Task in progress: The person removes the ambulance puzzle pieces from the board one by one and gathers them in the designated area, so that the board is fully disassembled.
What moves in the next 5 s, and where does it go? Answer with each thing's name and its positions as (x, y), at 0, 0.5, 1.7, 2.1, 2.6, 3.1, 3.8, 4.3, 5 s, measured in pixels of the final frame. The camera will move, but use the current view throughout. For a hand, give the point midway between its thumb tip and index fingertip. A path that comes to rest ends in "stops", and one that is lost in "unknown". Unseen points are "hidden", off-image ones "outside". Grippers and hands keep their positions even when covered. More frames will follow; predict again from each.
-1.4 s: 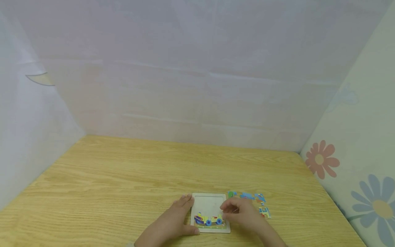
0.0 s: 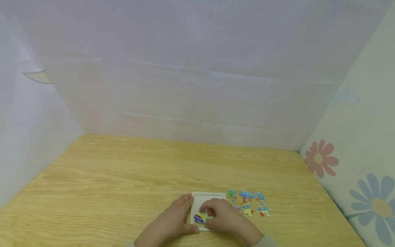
puzzle piece with purple bumper: (199, 218) (199, 218) (199, 218) (198, 218) (198, 217) (200, 214) (211, 209) (220, 211) (229, 216)
right hand: (198, 219) (197, 220) (195, 220) (194, 218) (193, 214) (196, 208) (205, 202) (213, 203) (223, 207)

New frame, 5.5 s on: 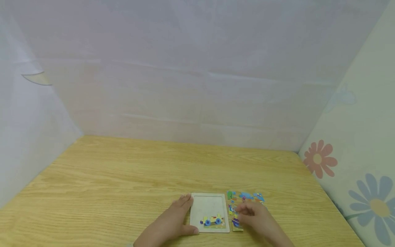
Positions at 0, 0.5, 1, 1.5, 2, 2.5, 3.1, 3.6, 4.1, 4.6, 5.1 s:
right hand: (230, 215) (231, 218) (231, 217) (231, 211) (226, 203) (213, 210) (204, 219) (201, 222) stops

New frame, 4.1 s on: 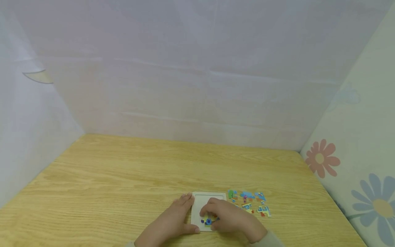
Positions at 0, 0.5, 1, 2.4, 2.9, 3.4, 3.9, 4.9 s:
puzzle piece with blue wheel and purple tab: (209, 222) (209, 222) (208, 221) (209, 218) (210, 216) (215, 212) (222, 213) (238, 216)
right hand: (201, 222) (201, 223) (203, 223) (205, 217) (203, 209) (206, 205) (214, 205) (230, 208)

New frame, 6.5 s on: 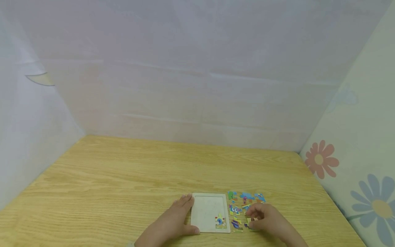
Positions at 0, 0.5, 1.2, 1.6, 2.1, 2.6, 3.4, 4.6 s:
right hand: (242, 221) (242, 222) (244, 218) (243, 208) (234, 202) (223, 209) (215, 224) (214, 225)

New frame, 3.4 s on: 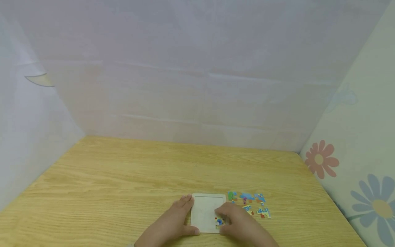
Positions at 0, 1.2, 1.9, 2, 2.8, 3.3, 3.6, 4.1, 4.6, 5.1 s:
puzzle piece with blue wheel and red spot: (220, 222) (220, 222) (220, 221) (221, 221) (220, 215) (229, 210) (235, 209) (248, 210) (259, 216) (269, 222)
right hand: (215, 225) (214, 226) (214, 226) (213, 226) (214, 211) (221, 202) (228, 201) (242, 203) (252, 207) (261, 213)

